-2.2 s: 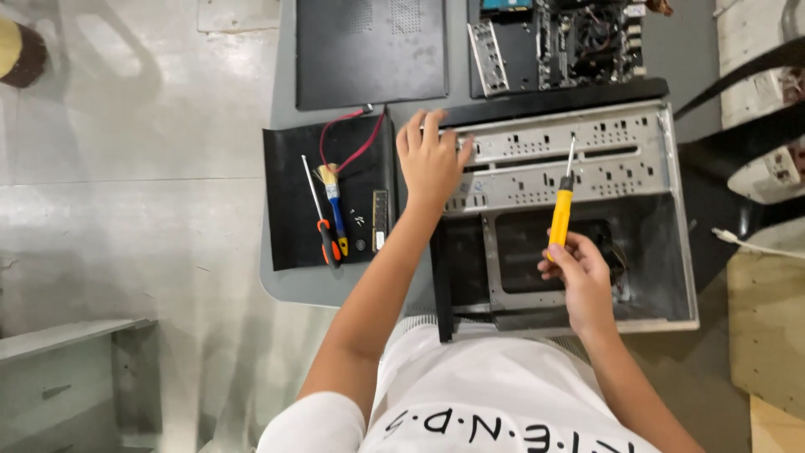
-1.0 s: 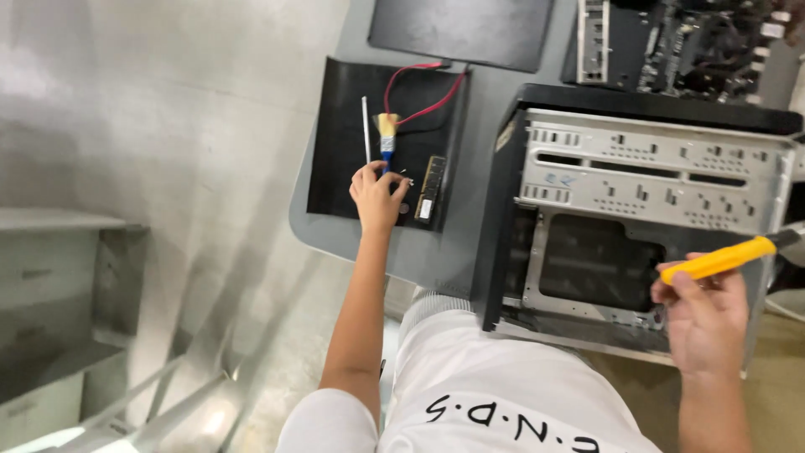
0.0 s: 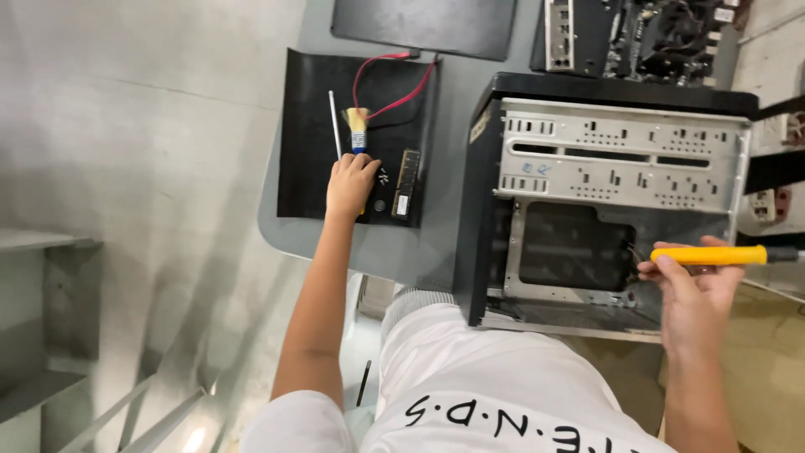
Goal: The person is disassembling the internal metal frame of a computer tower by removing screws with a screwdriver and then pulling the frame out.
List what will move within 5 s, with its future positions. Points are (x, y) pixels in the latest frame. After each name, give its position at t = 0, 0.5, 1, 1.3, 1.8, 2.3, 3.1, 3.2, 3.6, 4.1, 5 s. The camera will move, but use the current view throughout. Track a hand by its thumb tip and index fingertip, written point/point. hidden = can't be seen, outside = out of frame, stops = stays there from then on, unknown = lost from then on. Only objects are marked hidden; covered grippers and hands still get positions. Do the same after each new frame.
yellow-handled screwdriver: (729, 255) (761, 296) (724, 280) (719, 274) (712, 272) (712, 274) (711, 277) (714, 277) (774, 276) (740, 255) (578, 280)
metal computer case: (610, 211) (610, 211) (610, 211) (610, 211) (610, 211) (610, 211) (610, 211) (610, 211) (610, 211) (600, 217) (669, 205)
left hand: (370, 172)/(377, 162) (360, 168)/(369, 160) (374, 171)/(381, 167) (379, 165)/(376, 166) (379, 175)/(376, 174) (376, 163)/(374, 163) (376, 179)/(374, 178) (378, 174)/(373, 176) (461, 118)/(455, 119) (528, 57)/(528, 64) (521, 122)/(532, 115)
right hand: (664, 255)/(706, 245) (727, 287)/(752, 288) (714, 282)/(712, 276) (709, 278)/(706, 270) (701, 274)/(700, 269) (700, 275)/(699, 274) (689, 277)/(691, 277) (690, 275)/(692, 276) (728, 271)/(752, 278) (721, 259)/(744, 256) (557, 290)/(585, 272)

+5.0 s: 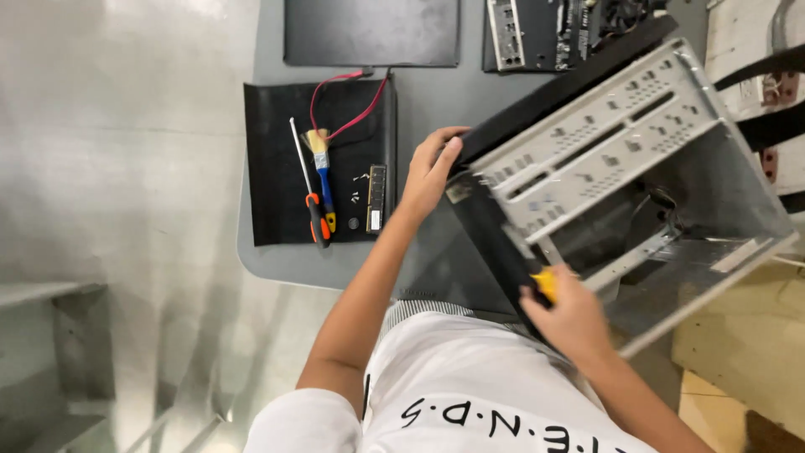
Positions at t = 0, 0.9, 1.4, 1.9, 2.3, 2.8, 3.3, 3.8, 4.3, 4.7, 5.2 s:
yellow-handled screwdriver: (542, 279) (617, 313) (552, 307) (483, 268) (656, 286) outside outside outside (744, 451) (646, 397) (605, 329)
metal computer case: (623, 195) (621, 219) (651, 219) (619, 192) (574, 181) (604, 175) (655, 197) (634, 180) (616, 214) (616, 214) (623, 209)
black front case panel: (566, 91) (569, 112) (539, 117) (482, 87) (462, 62) (490, 55) hidden hidden hidden hidden hidden
left hand: (457, 136)/(471, 126) (479, 191)/(491, 154) (488, 210)/(466, 171) (406, 160)/(406, 156) (394, 119)/(400, 123) (402, 109)/(425, 102) (445, 88)/(453, 90) (435, 113)/(441, 102) (399, 244)/(399, 163) (388, 267)/(382, 175) (465, 267)/(467, 235)
right hand: (523, 292)/(549, 271) (576, 320)/(633, 332) (536, 323)/(562, 308) (497, 303)/(506, 291) (636, 322)/(642, 250) (744, 239)/(789, 221) outside (804, 178)/outside outside/(734, 438) (658, 427)/(642, 395) (605, 347)/(601, 323)

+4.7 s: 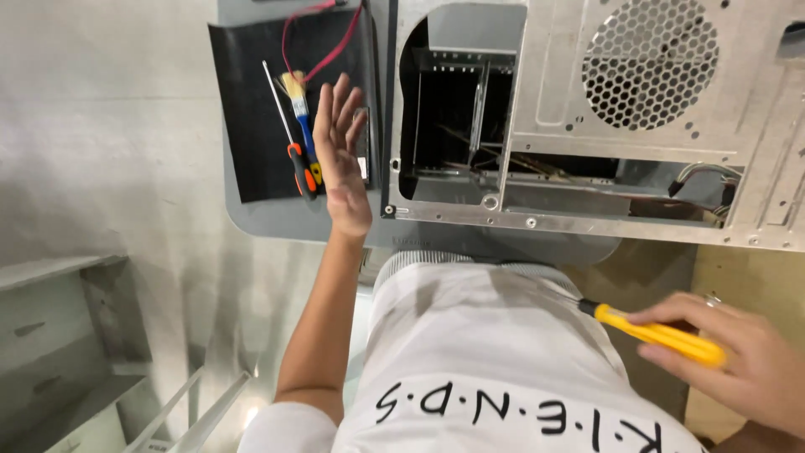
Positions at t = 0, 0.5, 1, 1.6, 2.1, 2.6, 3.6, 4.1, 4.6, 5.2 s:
yellow-handled screwdriver: (635, 328) (594, 261) (542, 259) (512, 255) (485, 199) (490, 212) (498, 200) (527, 235) (622, 223) (602, 213)
metal computer case: (591, 126) (602, 113) (586, 102) (504, 128) (504, 128) (504, 128) (527, 136) (529, 131) (523, 134) (520, 129)
left hand: (331, 192)/(326, 94) (413, 185)/(419, 153) (418, 71)/(425, 66) (414, 170)/(390, 131) (421, 177)/(404, 150) (427, 191)/(410, 169) (431, 191)/(413, 175) (420, 154)/(406, 145) (431, 162)/(410, 140) (429, 164)/(409, 143)
right hand: (646, 357)/(631, 327) (593, 280)/(590, 255) (533, 268)/(533, 257) (513, 258)/(524, 253) (483, 202)/(499, 202) (483, 208)/(500, 208) (476, 200)/(509, 196) (516, 237)/(517, 232) (610, 208)/(618, 203) (592, 194)/(593, 198)

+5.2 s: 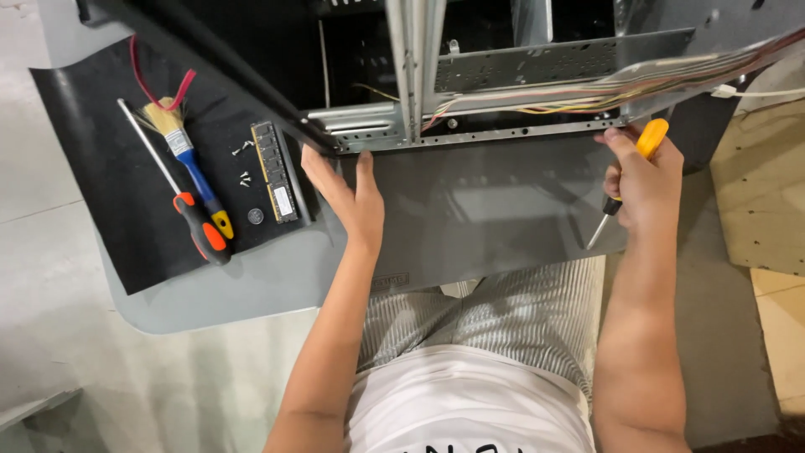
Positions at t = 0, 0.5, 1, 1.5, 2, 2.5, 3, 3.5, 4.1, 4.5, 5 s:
yellow-handled screwdriver: (639, 155) (632, 164) (717, 156) (449, 179) (388, 156) (379, 151) (357, 142) (363, 129) (367, 142) (464, 141) (455, 151)
metal computer case: (478, 69) (472, 76) (473, 84) (418, 94) stops
left hand: (360, 155)/(317, 130) (359, 153)/(333, 136) (325, 161)/(302, 142) (320, 164)/(306, 138) (317, 162)/(306, 137) (323, 162)/(311, 139) (326, 161)/(311, 138) (323, 159)/(311, 138) (323, 158)/(313, 138) (324, 155)/(313, 134) (323, 153)/(313, 131)
right hand: (614, 133)/(616, 138) (611, 139)/(610, 141) (731, 167)/(749, 154) (461, 190)/(481, 178) (401, 161)/(414, 143) (375, 150)/(397, 138) (367, 154)/(372, 127) (360, 121)/(373, 108) (367, 132)/(378, 124) (488, 142)/(494, 128) (459, 147)/(477, 144)

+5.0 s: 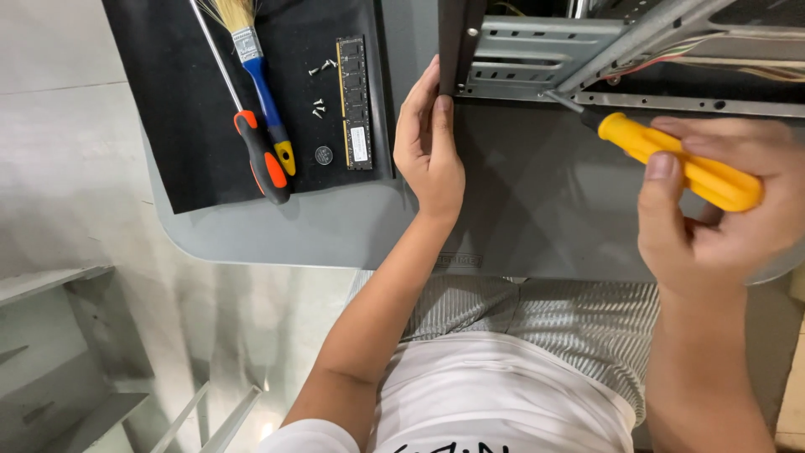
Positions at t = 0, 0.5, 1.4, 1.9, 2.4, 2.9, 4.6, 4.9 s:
yellow-handled screwdriver: (654, 148) (732, 246) (613, 162) (632, 153) (616, 178) (688, 155) hidden hidden
metal computer case: (623, 53) (623, 53) (623, 53) (623, 53) (740, 13) outside hidden outside
left hand: (439, 102)/(435, 70) (497, 113)/(436, 60) (530, 113)/(423, 53) (531, 113)/(424, 52) (532, 117)/(426, 56) (510, 103)/(432, 52) (317, 64)/(365, 41) (353, 179)/(364, 166)
right hand: (663, 144)/(699, 148) outside/(781, 206) (559, 158)/(554, 128) (579, 151)/(573, 122) (562, 177)/(573, 108) (663, 166)/(673, 96) unknown

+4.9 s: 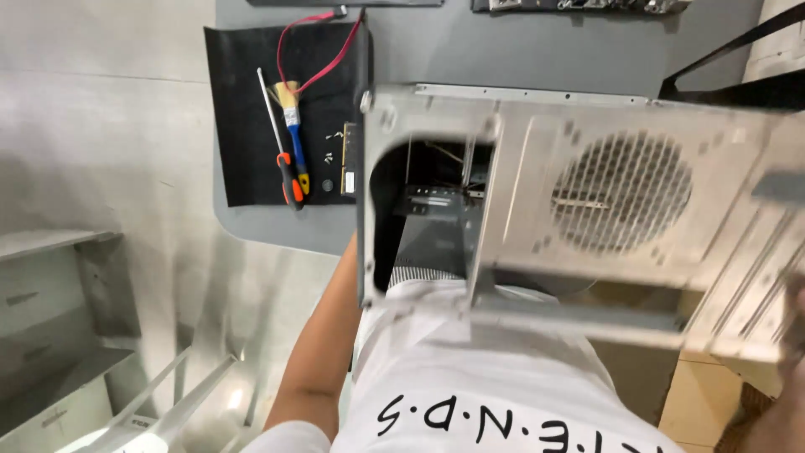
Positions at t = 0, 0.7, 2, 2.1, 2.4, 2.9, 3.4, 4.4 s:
yellow-handled screwdriver: hidden hidden (705, 212) (706, 235) (628, 312) (626, 341) (631, 340) (645, 303)
metal computer case: (572, 208) (579, 159) (542, 175) (541, 175) (536, 175) (537, 186) (535, 190) (534, 154)
black front case panel: hidden hidden (498, 291) (495, 286) (497, 286) (498, 297) (499, 302) (512, 271)
left hand: (343, 206)/(350, 199) (369, 205)/(362, 209) (389, 183)/(386, 159) (379, 199)/(378, 176) (390, 249)/(380, 217) (397, 264)/(388, 229) (392, 270)/(384, 233) (391, 231)/(370, 177)

